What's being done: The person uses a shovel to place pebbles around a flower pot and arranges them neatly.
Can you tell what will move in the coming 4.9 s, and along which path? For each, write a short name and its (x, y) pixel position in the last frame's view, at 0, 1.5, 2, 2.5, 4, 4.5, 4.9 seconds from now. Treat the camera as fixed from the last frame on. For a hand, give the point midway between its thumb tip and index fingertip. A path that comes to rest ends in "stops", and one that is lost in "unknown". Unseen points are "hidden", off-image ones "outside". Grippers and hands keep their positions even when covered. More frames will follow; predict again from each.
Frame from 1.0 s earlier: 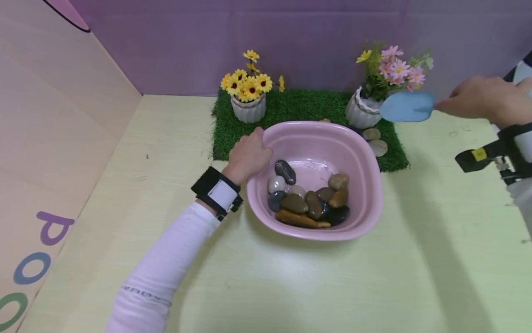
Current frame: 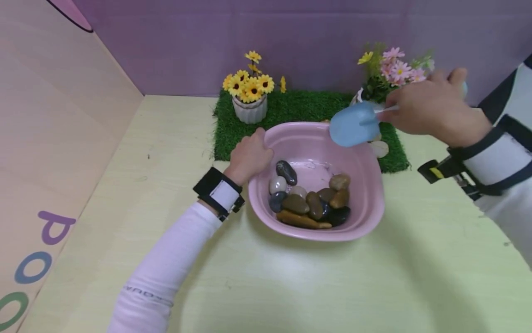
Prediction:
small blue shovel: (358, 122) (307, 151) (301, 157) (298, 160) (292, 170) (294, 177) (294, 179)
right hand: (382, 110) (326, 134) (323, 142) (317, 146) (314, 156) (313, 167) (314, 170)

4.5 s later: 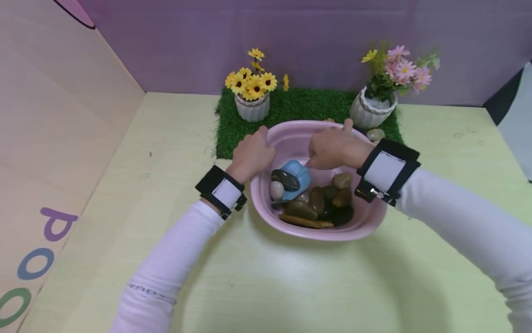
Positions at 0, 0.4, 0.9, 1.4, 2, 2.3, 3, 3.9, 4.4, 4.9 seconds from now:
small blue shovel: (296, 176) (296, 178) (296, 187) (303, 190) (302, 192) (300, 193) (297, 191) (323, 148) (337, 122) hidden
glossy dark oblong pebble: (286, 179) (286, 179) (285, 193) (296, 196) (297, 196) (297, 197) (293, 193) (320, 149) (335, 123) hidden
round white pebble: (277, 190) (274, 189) (273, 203) (277, 209) (279, 208) (280, 208) (276, 202) (301, 156) (315, 125) hidden
right hand: (316, 166) (316, 169) (312, 176) (321, 179) (319, 180) (320, 182) (318, 183) (343, 143) (362, 116) unknown

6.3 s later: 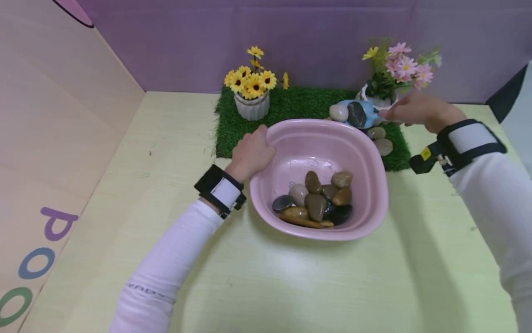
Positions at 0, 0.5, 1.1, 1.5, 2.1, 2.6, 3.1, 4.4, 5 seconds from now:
small blue shovel: (364, 114) (357, 121) (349, 123) (349, 122) (356, 123) (362, 123) (370, 116) (345, 146) (330, 163)
right hand: (382, 115) (379, 121) (372, 126) (372, 125) (380, 128) (386, 115) (398, 115) (370, 132) (346, 142)

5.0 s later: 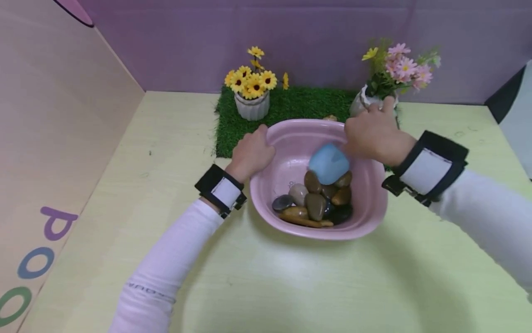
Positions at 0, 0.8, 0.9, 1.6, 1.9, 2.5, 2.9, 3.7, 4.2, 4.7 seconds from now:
small blue shovel: (330, 163) (321, 165) (321, 165) (312, 173) (308, 174) (299, 179) (299, 179) (299, 181) (301, 179) (300, 185)
brown oval pebble: (312, 182) (309, 183) (308, 183) (301, 185) (299, 185) (295, 185) (295, 185) (295, 185) (297, 182) (295, 189)
pale pinkish-gray pebble: (298, 193) (298, 193) (298, 193) (292, 196) (292, 197) (287, 196) (287, 196) (281, 195) (282, 192) (279, 198)
right hand: (346, 142) (341, 149) (340, 150) (328, 159) (322, 161) (314, 168) (315, 169) (317, 171) (317, 169) (315, 173)

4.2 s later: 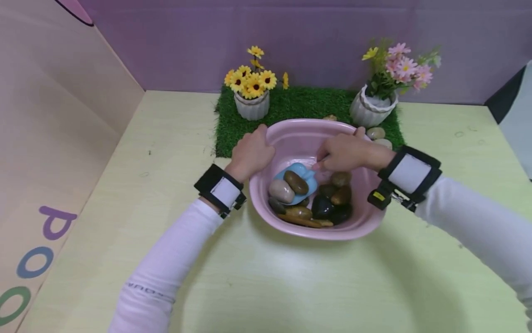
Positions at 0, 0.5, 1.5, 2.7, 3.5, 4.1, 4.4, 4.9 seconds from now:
small blue shovel: (300, 179) (299, 185) (306, 173) (329, 114) (347, 91) (352, 90) (347, 100) (342, 107)
brown oval pebble: (296, 182) (294, 189) (301, 176) (325, 115) (341, 90) (345, 90) (340, 100) (334, 107)
pale pinkish-gray pebble: (281, 191) (278, 198) (284, 185) (304, 116) (323, 86) (327, 87) (323, 97) (319, 105)
right hand: (317, 169) (314, 173) (323, 161) (353, 108) (379, 96) (382, 94) (374, 105) (368, 114)

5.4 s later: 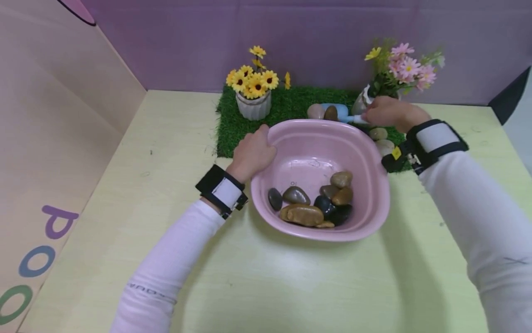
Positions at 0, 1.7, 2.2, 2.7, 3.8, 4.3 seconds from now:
small blue shovel: (339, 114) hidden hidden (343, 112) (331, 138) (315, 158)

